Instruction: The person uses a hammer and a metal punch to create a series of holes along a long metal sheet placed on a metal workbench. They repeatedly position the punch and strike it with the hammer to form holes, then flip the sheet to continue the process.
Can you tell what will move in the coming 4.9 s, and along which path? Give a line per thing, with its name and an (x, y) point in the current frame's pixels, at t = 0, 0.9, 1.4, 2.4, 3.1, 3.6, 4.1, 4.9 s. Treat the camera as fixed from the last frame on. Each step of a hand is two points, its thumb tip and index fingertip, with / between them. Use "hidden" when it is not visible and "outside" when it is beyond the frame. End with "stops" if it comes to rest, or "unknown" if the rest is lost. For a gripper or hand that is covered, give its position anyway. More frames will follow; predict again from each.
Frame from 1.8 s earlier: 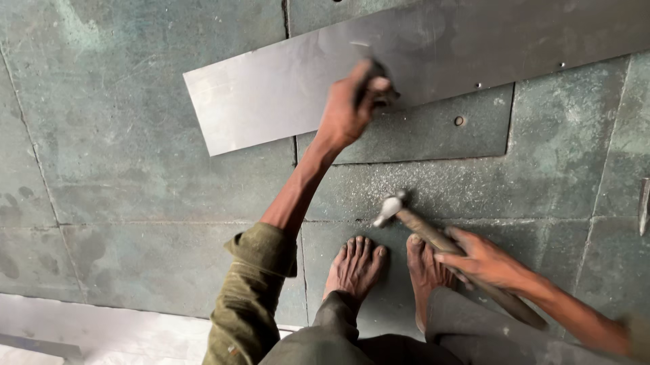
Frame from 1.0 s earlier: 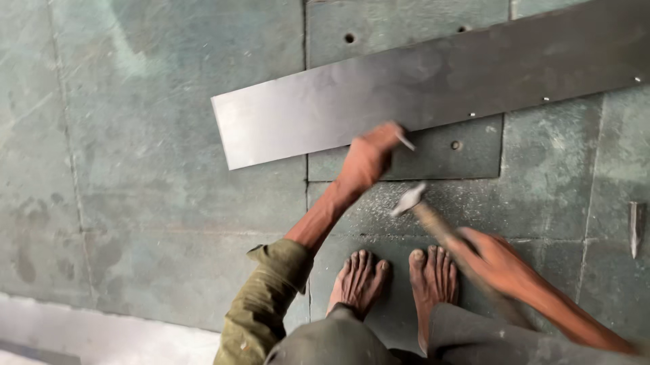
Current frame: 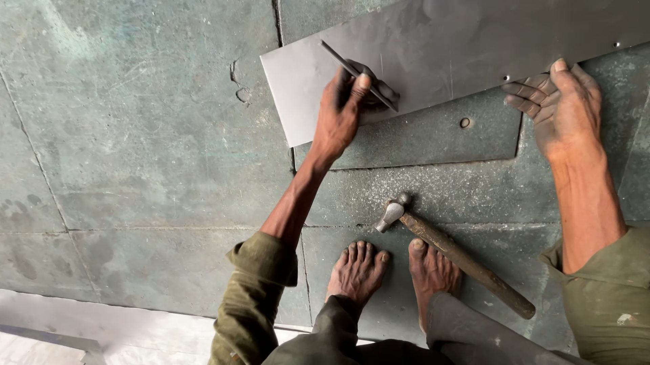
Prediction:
wooden-handled hammer: (455, 253) (455, 253) (455, 253) (636, 172) (480, 231) (480, 231) (461, 213) (475, 181)
thin metal punch: (360, 76) (351, 98) (358, 94) (407, 98) (380, 69) (302, 84) (354, 72) (387, 95)
long tapered metal sheet: (467, 49) (498, 42) (496, 43) (500, 35) (614, 9) (492, 25) (503, 45) (503, 45)
left hand: (365, 79)/(369, 77) (361, 107)/(353, 114) (357, 105)/(349, 112) (384, 107)/(408, 90) (384, 89)/(381, 93) (319, 82)/(325, 83) (363, 78)/(364, 82) (399, 97)/(399, 87)
right hand: (560, 64)/(544, 64) (544, 63)/(534, 65) (531, 66)/(529, 68) (545, 204)/(566, 157) (508, 99)/(481, 107) (445, 91)/(439, 102) (456, 232)/(474, 206) (477, 201)/(493, 181)

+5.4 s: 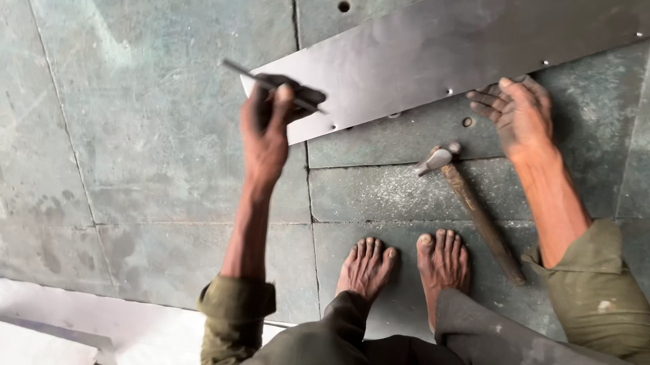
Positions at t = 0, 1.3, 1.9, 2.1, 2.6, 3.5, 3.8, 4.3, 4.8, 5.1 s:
wooden-handled hammer: (473, 208) (579, 170) (498, 272) (498, 272) (498, 272) (498, 272) (498, 272) (498, 272) (512, 260) (522, 177)
thin metal punch: (274, 87) (416, 121) (234, 120) (209, 123) (276, 136) (386, 157) (393, 124) (370, 78) (437, 96) (430, 118)
long tapered metal sheet: (447, 49) (495, 75) (537, 32) (515, 52) (147, 117) (157, 79) (208, 51) (220, 42) (213, 61) (213, 61)
left hand: (291, 93)/(302, 93) (394, 130)/(411, 114) (242, 122)/(233, 133) (231, 119)/(234, 133) (229, 249)/(233, 252) (401, 163)/(400, 158) (384, 138)/(399, 145) (363, 69)/(382, 68) (434, 106)/(440, 97) (422, 122)/(427, 115)
right hand: (506, 84)/(504, 85) (542, 190)/(567, 174) (593, 90)/(566, 97) (585, 57)/(570, 69) (267, 148)/(271, 143) (432, 77)/(435, 81) (434, 95)/(436, 96) (436, 101)/(437, 100) (505, 273)/(508, 268) (543, 217)/(547, 185)

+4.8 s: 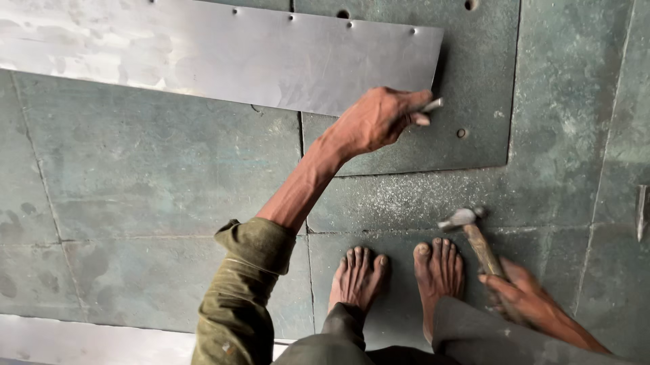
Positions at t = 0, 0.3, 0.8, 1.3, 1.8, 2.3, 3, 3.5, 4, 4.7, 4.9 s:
wooden-handled hammer: (490, 264) (503, 180) (458, 258) (465, 223) (465, 223) (456, 220) (527, 152) (456, 266) (456, 266) (453, 245) (485, 234)
thin metal punch: (421, 109) (416, 128) (408, 159) (227, 125) (269, 126) (365, 84) (415, 122) (399, 171) (258, 91) (387, 90) (422, 122)
long tapered metal sheet: (223, 54) (223, 54) (223, 54) (233, 74) (252, 99) (254, 107) (254, 107) (254, 107) (309, 98) (290, 105) (290, 105)
left hand: (420, 118)/(424, 110) (409, 132)/(413, 126) (385, 136)/(396, 125) (237, 104)/(245, 125) (284, 144)/(287, 146) (374, 87)/(378, 94) (405, 125)/(419, 115) (379, 144)/(391, 134) (266, 88)/(281, 93) (388, 106)/(399, 104) (409, 123)/(412, 119)
right hand: (482, 278)/(483, 274) (518, 220)/(521, 191) (432, 221)/(442, 201) (430, 146)/(424, 158) (477, 99)/(473, 113) (465, 234)/(489, 220) (544, 199)/(555, 159) (434, 212)/(443, 200) (507, 106)/(496, 120) (450, 262)/(460, 227) (488, 264)/(495, 235)

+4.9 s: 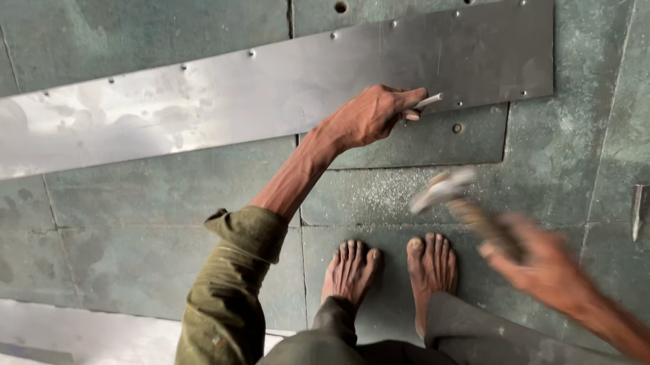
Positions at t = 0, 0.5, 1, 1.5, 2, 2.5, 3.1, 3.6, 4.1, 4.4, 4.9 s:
wooden-handled hammer: (482, 223) (506, 160) (443, 244) (443, 244) (451, 247) (580, 161) (452, 255) (452, 255) (444, 250) (629, 241) (473, 205)
thin metal punch: (421, 103) (412, 107) (248, 45) (362, 68) (376, 60) (413, 117) (310, 68) (355, 68) (370, 69) (417, 114) (376, 120)
long tapered metal sheet: (284, 88) (284, 88) (300, 83) (322, 70) (307, 92) (307, 92) (348, 93) (310, 76) (323, 90) stops
left hand: (408, 105)/(411, 100) (393, 115)/(403, 101) (269, 47)/(281, 48) (368, 69)/(375, 74) (385, 71)/(387, 76) (392, 117)/(413, 92) (324, 67)/(336, 66) (360, 64)/(368, 72) (383, 79)/(386, 79) (400, 114)/(404, 114) (378, 127)/(390, 116)
right hand: (485, 251)/(495, 222) (506, 193)/(526, 172) (448, 89)/(437, 102) (510, 81)/(495, 99) (450, 269)/(455, 238) (539, 175)/(572, 155) (459, 99)/(448, 113) (521, 73)/(497, 82) (443, 271)/(454, 245) (515, 247)/(530, 213) (473, 233)/(491, 219)

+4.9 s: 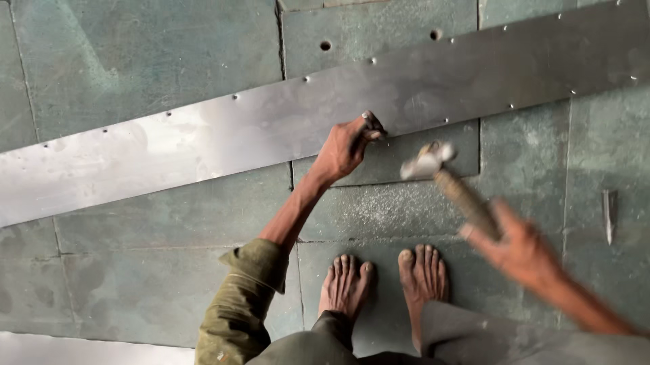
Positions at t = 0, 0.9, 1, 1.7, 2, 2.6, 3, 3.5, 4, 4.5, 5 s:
wooden-handled hammer: (467, 201) (437, 172) (437, 172) (471, 206) (503, 128) (438, 256) (438, 256) (438, 256) (493, 201) (475, 221) (518, 136)
thin metal punch: (373, 125) (303, 68) (336, 67) (416, 85) (411, 99) (390, 86) (254, 94) (359, 77) (374, 69) (409, 110) (412, 110)
long tapered metal sheet: (325, 109) (345, 65) (356, 57) (341, 77) (341, 77) (341, 77) (371, 86) (371, 54) stops
left hand: (375, 131)/(386, 121) (309, 65)/(319, 67) (341, 66)/(349, 65) (403, 95)/(408, 91) (404, 116)/(402, 107) (379, 117)/(396, 100) (260, 87)/(270, 89) (367, 71)/(371, 79) (381, 74)/(385, 76) (402, 120)/(409, 102) (397, 100)/(411, 85)
right hand: (469, 227)/(485, 214) (493, 73)/(490, 83) (491, 74)/(485, 84) (470, 233)/(479, 210) (564, 193)/(585, 157) (434, 127)/(422, 145) (498, 83)/(482, 90) (467, 107)/(457, 133) (496, 233)/(508, 209) (491, 254)/(494, 212) (527, 207)/(541, 160)

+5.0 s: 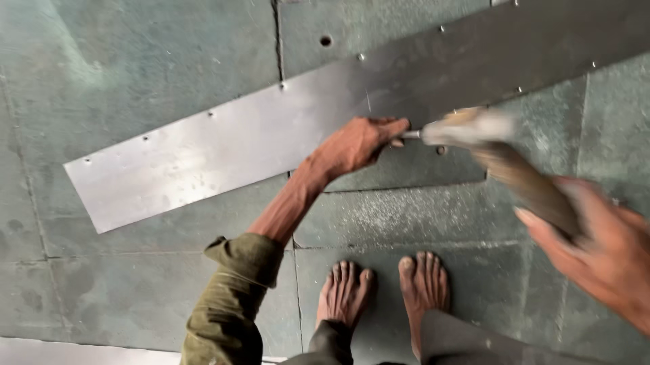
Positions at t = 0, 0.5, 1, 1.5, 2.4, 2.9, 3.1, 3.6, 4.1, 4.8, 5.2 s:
wooden-handled hammer: (518, 174) (436, 259) (436, 259) (436, 259) (508, 213) (443, 272) (443, 272) (443, 272) (443, 272) (516, 195) (612, 115)
thin metal punch: (407, 135) (413, 138) (271, 111) (355, 97) (396, 146) (366, 114) (284, 172) (308, 104) (357, 102) (428, 112) (405, 125)
long tapered metal sheet: (371, 91) (371, 91) (383, 87) (393, 91) (393, 91) (393, 91) (413, 79) (422, 87) stops
left hand: (392, 124)/(407, 110) (383, 154)/(401, 136) (276, 109)/(286, 108) (359, 98)/(365, 101) (387, 140)/(399, 133) (354, 135)/(366, 119) (302, 174)/(290, 154) (306, 127)/(305, 128) (371, 102)/(373, 103) (412, 116)/(413, 119) (397, 128)/(399, 124)
right hand: (522, 237)/(537, 190) (443, 159)/(436, 174) (489, 90)/(480, 90) (452, 206)/(469, 215) (517, 250)/(528, 213) (449, 192)/(442, 195) (438, 107)/(432, 114) (493, 107)/(479, 112) (490, 132)/(475, 157) (514, 230)/(540, 205) (518, 188)/(537, 152)

